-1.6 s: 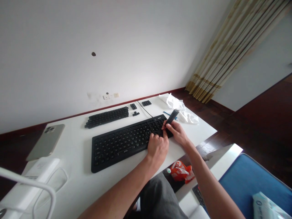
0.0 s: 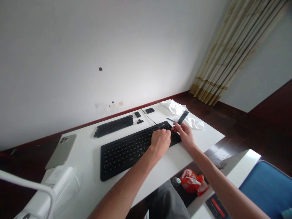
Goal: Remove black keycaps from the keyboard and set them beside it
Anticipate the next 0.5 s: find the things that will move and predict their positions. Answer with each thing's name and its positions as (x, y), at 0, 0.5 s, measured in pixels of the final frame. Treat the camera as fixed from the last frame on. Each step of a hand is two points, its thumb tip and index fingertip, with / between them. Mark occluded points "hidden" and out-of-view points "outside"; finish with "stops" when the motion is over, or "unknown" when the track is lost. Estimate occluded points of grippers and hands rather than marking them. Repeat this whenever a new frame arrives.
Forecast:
left hand: (168, 135)/(168, 137) (150, 115)/(151, 117)

